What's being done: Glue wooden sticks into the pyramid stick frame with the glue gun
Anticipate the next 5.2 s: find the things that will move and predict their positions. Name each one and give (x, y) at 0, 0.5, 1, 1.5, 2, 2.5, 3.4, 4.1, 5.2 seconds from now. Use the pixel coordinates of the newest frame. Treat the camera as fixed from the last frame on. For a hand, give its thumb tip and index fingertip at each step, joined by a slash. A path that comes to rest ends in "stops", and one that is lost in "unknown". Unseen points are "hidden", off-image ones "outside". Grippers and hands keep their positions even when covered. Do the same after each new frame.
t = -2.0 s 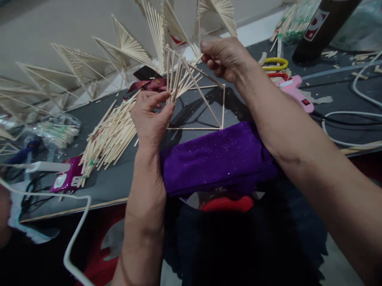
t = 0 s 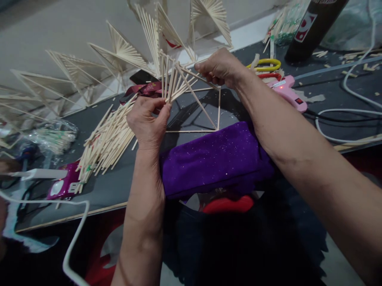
right hand: (196, 68)/(205, 74) (209, 73)/(211, 72) (203, 69)/(203, 70) (207, 79)/(205, 80) (206, 81)/(201, 79) (206, 81)/(202, 80) (204, 80)/(202, 81) stops

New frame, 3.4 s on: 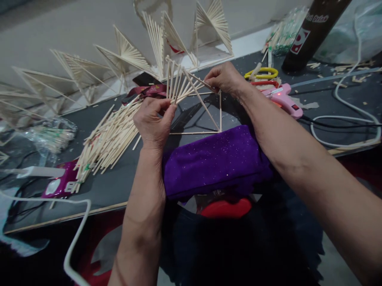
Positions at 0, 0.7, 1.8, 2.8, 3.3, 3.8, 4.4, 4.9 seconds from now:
pink glue gun: (282, 97) (282, 97) (282, 97) (282, 97) (282, 97) (282, 97) (276, 93) (287, 89)
left hand: (174, 106)/(174, 106) (166, 107)/(173, 105) (171, 104)/(168, 103) (166, 104)/(167, 104) (167, 104)/(167, 104) (167, 103)/(165, 100) stops
right hand: (206, 85)/(205, 85) (206, 85)/(205, 85) (204, 85)/(204, 86) (206, 88)/(204, 88) (206, 87)/(205, 88) (208, 83)/(204, 86) (281, 105)/(286, 108) (297, 104)/(300, 96)

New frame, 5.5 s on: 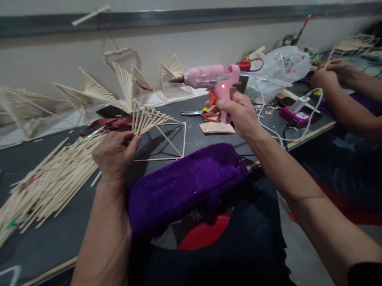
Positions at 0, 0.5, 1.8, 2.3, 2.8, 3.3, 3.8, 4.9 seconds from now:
pink glue gun: (216, 81) (193, 102) (188, 108) (189, 106) (188, 109) (190, 108) (211, 99) (229, 128)
right hand: (215, 103)/(209, 101) (192, 112)/(194, 113) (187, 113)/(187, 117) (188, 111)/(188, 116) (188, 114)/(187, 117) (190, 114)/(189, 116) (210, 104)/(214, 103) (179, 114)/(174, 116)

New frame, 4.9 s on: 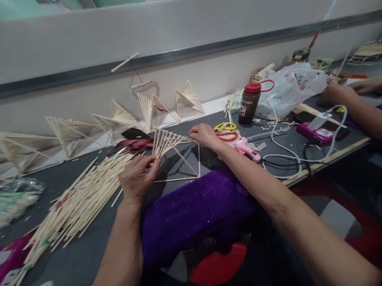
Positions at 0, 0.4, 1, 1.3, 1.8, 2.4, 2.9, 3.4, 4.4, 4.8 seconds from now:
right hand: (193, 134)/(188, 136) (191, 137)/(188, 138) (189, 136)/(188, 137) (189, 135)/(188, 137) (188, 137)/(187, 137) (186, 137)/(185, 136) (185, 136)/(185, 138) (185, 137)/(185, 138) (187, 137)/(186, 139) (188, 138)/(186, 139)

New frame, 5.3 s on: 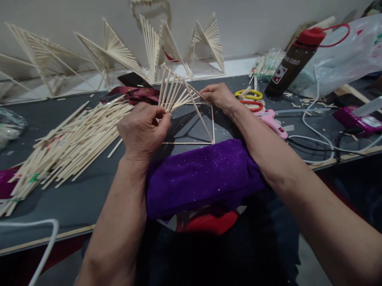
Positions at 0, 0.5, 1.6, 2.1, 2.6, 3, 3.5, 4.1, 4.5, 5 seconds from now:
right hand: (200, 96)/(199, 97) (198, 95)/(198, 96) (199, 95)/(198, 97) (199, 96)/(198, 98) (198, 96)/(197, 99) (200, 96)/(197, 98) (200, 94)/(197, 97) (209, 87)/(209, 88) (233, 70)/(236, 83) (267, 130)/(272, 130)

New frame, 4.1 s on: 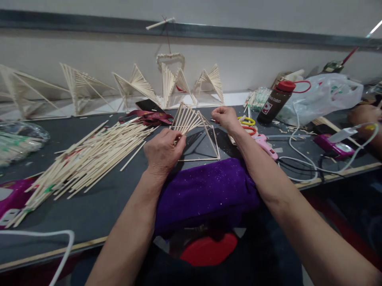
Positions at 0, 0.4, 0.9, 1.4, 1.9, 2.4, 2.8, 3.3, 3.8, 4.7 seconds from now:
pink glue gun: (262, 143) (262, 143) (263, 141) (279, 134) (259, 92) (235, 104) (235, 107) (233, 108) stops
right hand: (213, 115)/(213, 116) (233, 106)/(235, 115) (262, 151)/(266, 152) (279, 146)/(280, 140) (235, 103)/(234, 113) (224, 109)/(226, 118) (223, 114)/(226, 124) (222, 116)/(228, 126) stops

